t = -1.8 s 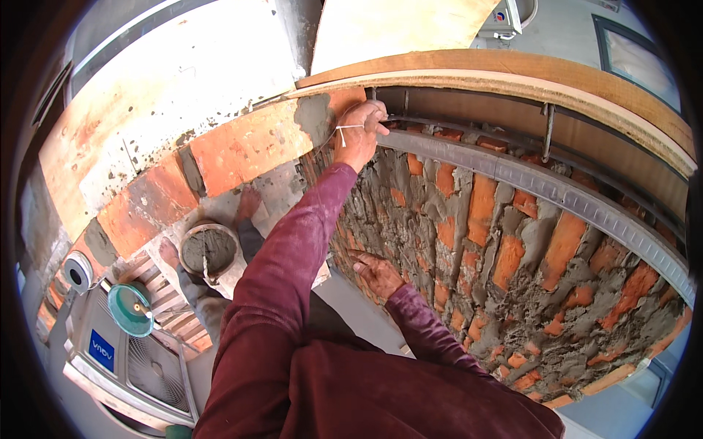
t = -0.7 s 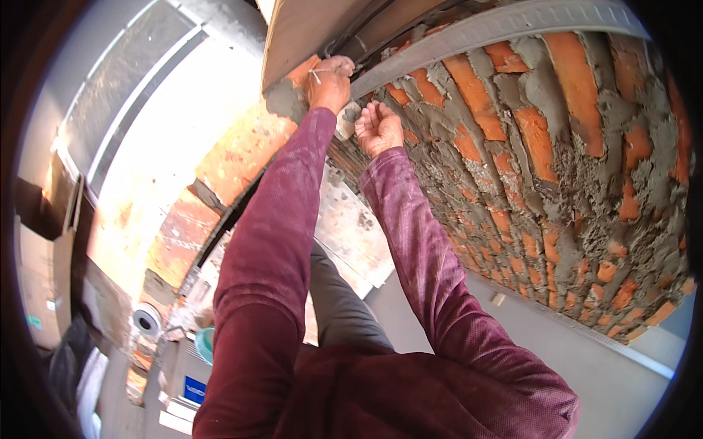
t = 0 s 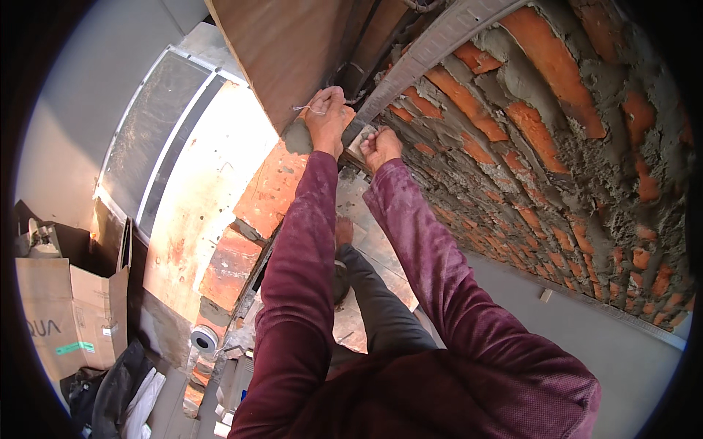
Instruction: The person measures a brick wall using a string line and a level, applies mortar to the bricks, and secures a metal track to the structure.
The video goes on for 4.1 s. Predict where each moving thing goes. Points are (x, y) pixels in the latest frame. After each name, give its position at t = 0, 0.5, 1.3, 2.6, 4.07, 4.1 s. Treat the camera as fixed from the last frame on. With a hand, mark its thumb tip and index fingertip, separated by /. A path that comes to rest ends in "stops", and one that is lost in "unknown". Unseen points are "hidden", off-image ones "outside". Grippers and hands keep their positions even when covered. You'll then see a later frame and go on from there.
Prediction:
white string line: (309, 108) (326, 124) (341, 116) (344, 141) (347, 179) (349, 178)
left hand: (338, 89)/(342, 92) (337, 118)/(334, 117) (343, 117)/(342, 112) (337, 164)/(343, 155) (350, 176)/(362, 180) (353, 177)/(365, 180)
right hand: (382, 127)/(379, 130) (396, 162)/(397, 169) (379, 149)/(387, 141) (353, 141)/(366, 132) (357, 145)/(366, 133) (360, 145)/(368, 133)

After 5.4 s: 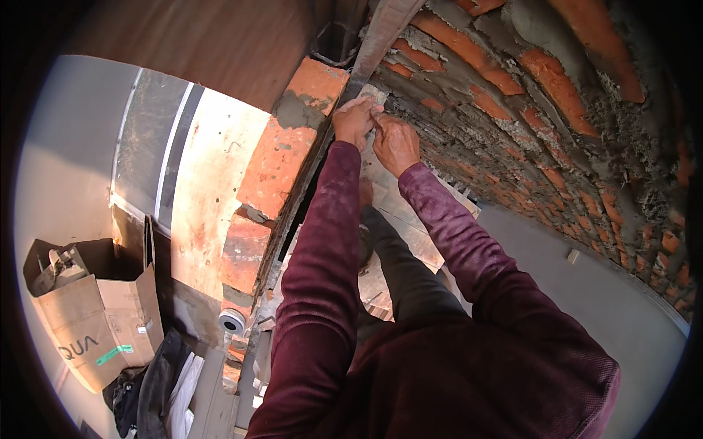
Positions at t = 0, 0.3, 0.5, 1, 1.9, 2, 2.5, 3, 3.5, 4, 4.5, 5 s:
grey spool of white string: (232, 320) (232, 320) (232, 320) (232, 320) (232, 320) (232, 320) (232, 320) (232, 320) (232, 320) (227, 312) outside outside
white string line: hidden hidden hidden hidden hidden hidden (336, 259) (335, 271) (308, 347) (284, 419) outside outside
left hand: (369, 100)/(372, 98) (369, 102)/(372, 101) (366, 102)/(369, 102) (357, 100)/(356, 101) (397, 108)/(408, 104) (409, 121)/(415, 116) (326, 246)/(327, 237) (340, 267)/(340, 258) (315, 272)/(314, 264) (236, 314)/(214, 312) outside outside
right hand: (382, 129)/(376, 118) (387, 119)/(383, 102) (374, 112)/(379, 103) (380, 85)/(375, 88) (370, 128)/(367, 90) (371, 130)/(369, 91) (386, 107)/(385, 98) (342, 94)/(346, 83) (340, 110)/(337, 111) (375, 238)/(372, 232) (282, 424)/(255, 425) (321, 438)/(319, 434)

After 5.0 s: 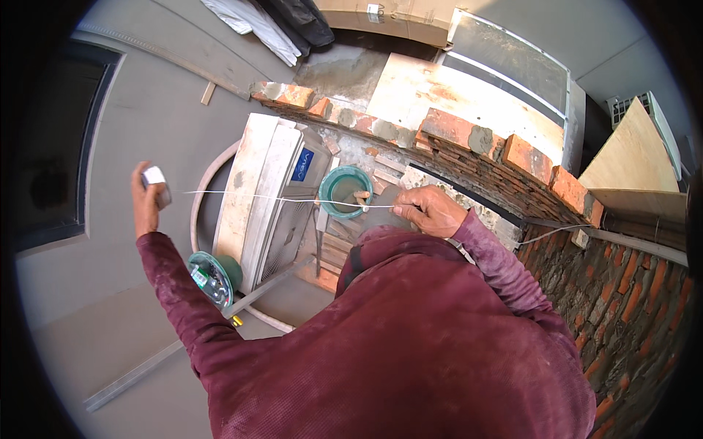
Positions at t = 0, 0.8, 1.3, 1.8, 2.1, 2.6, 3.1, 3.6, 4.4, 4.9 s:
grey spool of white string: (156, 187) (235, 132) (206, 76) hidden hidden hidden hidden hidden (164, 88) (171, 185)
white string line: (308, 200) (298, 104) (273, 79) (359, 140) (308, 90) (335, 144) (382, 161) (332, 167) (288, 117) (292, 148)
left hand: (160, 184)/(153, 163) (248, 126)/(246, 125) (213, 74)/(208, 70) (180, 104)/(176, 102) (189, 87)/(182, 88) (209, 94)/(200, 93) (213, 95)/(202, 95) (212, 86)/(205, 89) (149, 79)/(155, 78) (145, 188)/(162, 171)
right hand: (400, 211)/(396, 209) (339, 101)/(341, 99) (340, 99)/(339, 97) (433, 156)/(434, 158) (427, 121)/(428, 115) (369, 115)/(373, 116) (434, 205)/(438, 210) (439, 187)/(443, 194) (363, 152)/(366, 154) (451, 191)/(453, 194)

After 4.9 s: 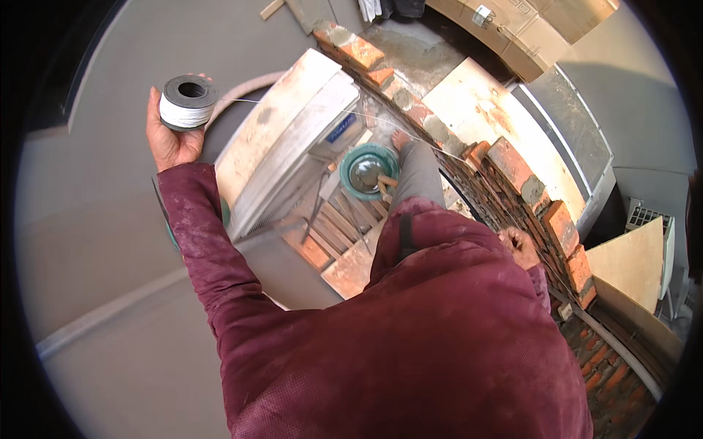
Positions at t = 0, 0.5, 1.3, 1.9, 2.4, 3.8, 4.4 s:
grey spool of white string: (188, 102) (228, 233) (268, 323) (312, 302) (347, 287) (252, 129) (292, 73)
white string line: (368, 117) (329, 219) (310, 295) (356, 276) (377, 256) (362, 161) (396, 138)
teal bucket of water with trowels: (369, 172) (369, 172) (369, 172) (369, 172) (369, 172) (368, 169) (403, 204)
left hand: (149, 96)/(182, 79) (216, 215)/(220, 217) (271, 321)/(286, 309) (319, 288)/(331, 289) (369, 269)/(374, 261) (230, 101)/(249, 96) (289, 37)/(316, 46)
right hand: (500, 234)/(499, 236) (479, 254)/(478, 248) (340, 284)/(344, 285) (387, 276)/(387, 273) (388, 259)/(391, 258) (372, 164)/(374, 164) (373, 212)/(372, 215)

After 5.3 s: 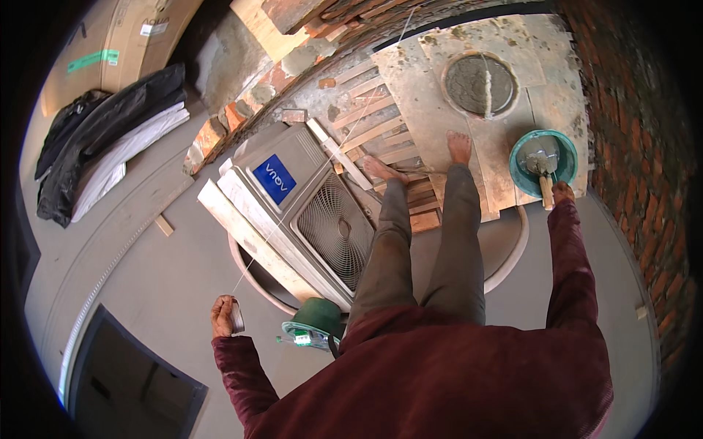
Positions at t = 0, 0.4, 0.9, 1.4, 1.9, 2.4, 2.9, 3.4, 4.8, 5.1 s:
grey spool of white string: (235, 317) (237, 326) (179, 338) (165, 344) (147, 320) (123, 305) (92, 282) (95, 287) hidden (188, 254)
white string line: (319, 176) (299, 173) (216, 270) (172, 296) (179, 261) (191, 194) (86, 265) (45, 230) (159, 252) (167, 224)
teal bucket of water with trowels: (543, 162) (541, 148) (549, 128) stops
left hand: (228, 298)/(232, 300) (227, 313)/(230, 315) (169, 338)/(169, 337) (155, 342)/(156, 345) (137, 319)/(138, 321) (134, 267)/(135, 268) (87, 278)/(89, 276) (97, 297)/(94, 223) (167, 254)/(179, 252) (163, 250)/(170, 246)
right hand: (552, 183)/(555, 186) (544, 171)/(556, 166) (273, 244)/(227, 213) (275, 248)/(271, 234) (317, 154)/(318, 143) (333, 100)/(339, 103) (89, 268)/(87, 255) unknown

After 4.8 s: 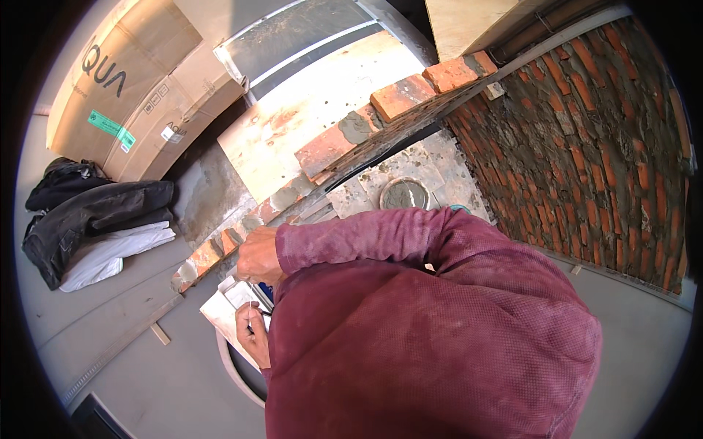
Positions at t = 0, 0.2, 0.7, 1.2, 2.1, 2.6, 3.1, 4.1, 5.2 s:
grey spool of white string: hidden (225, 339) hidden hidden (211, 363) (265, 361) (307, 357) (290, 385) hidden
white string line: (249, 306) (236, 296) (206, 291) (205, 288) (211, 311) (317, 316) (296, 327) (296, 359) (325, 337)
left hand: (251, 313)/(258, 313) (204, 332)/(208, 331) (160, 360)/(162, 365) (161, 330)/(161, 332) (214, 313)/(213, 316) (333, 325)/(331, 329) (299, 367)/(300, 348) (310, 366)/(307, 353) (314, 360)/(316, 352)
right hand: (257, 279)/(259, 272) (274, 277)/(274, 269) (236, 243)/(237, 238) (215, 239)/(212, 233) (209, 309)/(205, 305) (327, 304)/(331, 303) (286, 330)/(290, 330) (304, 364)/(308, 363) (322, 413)/(316, 406)

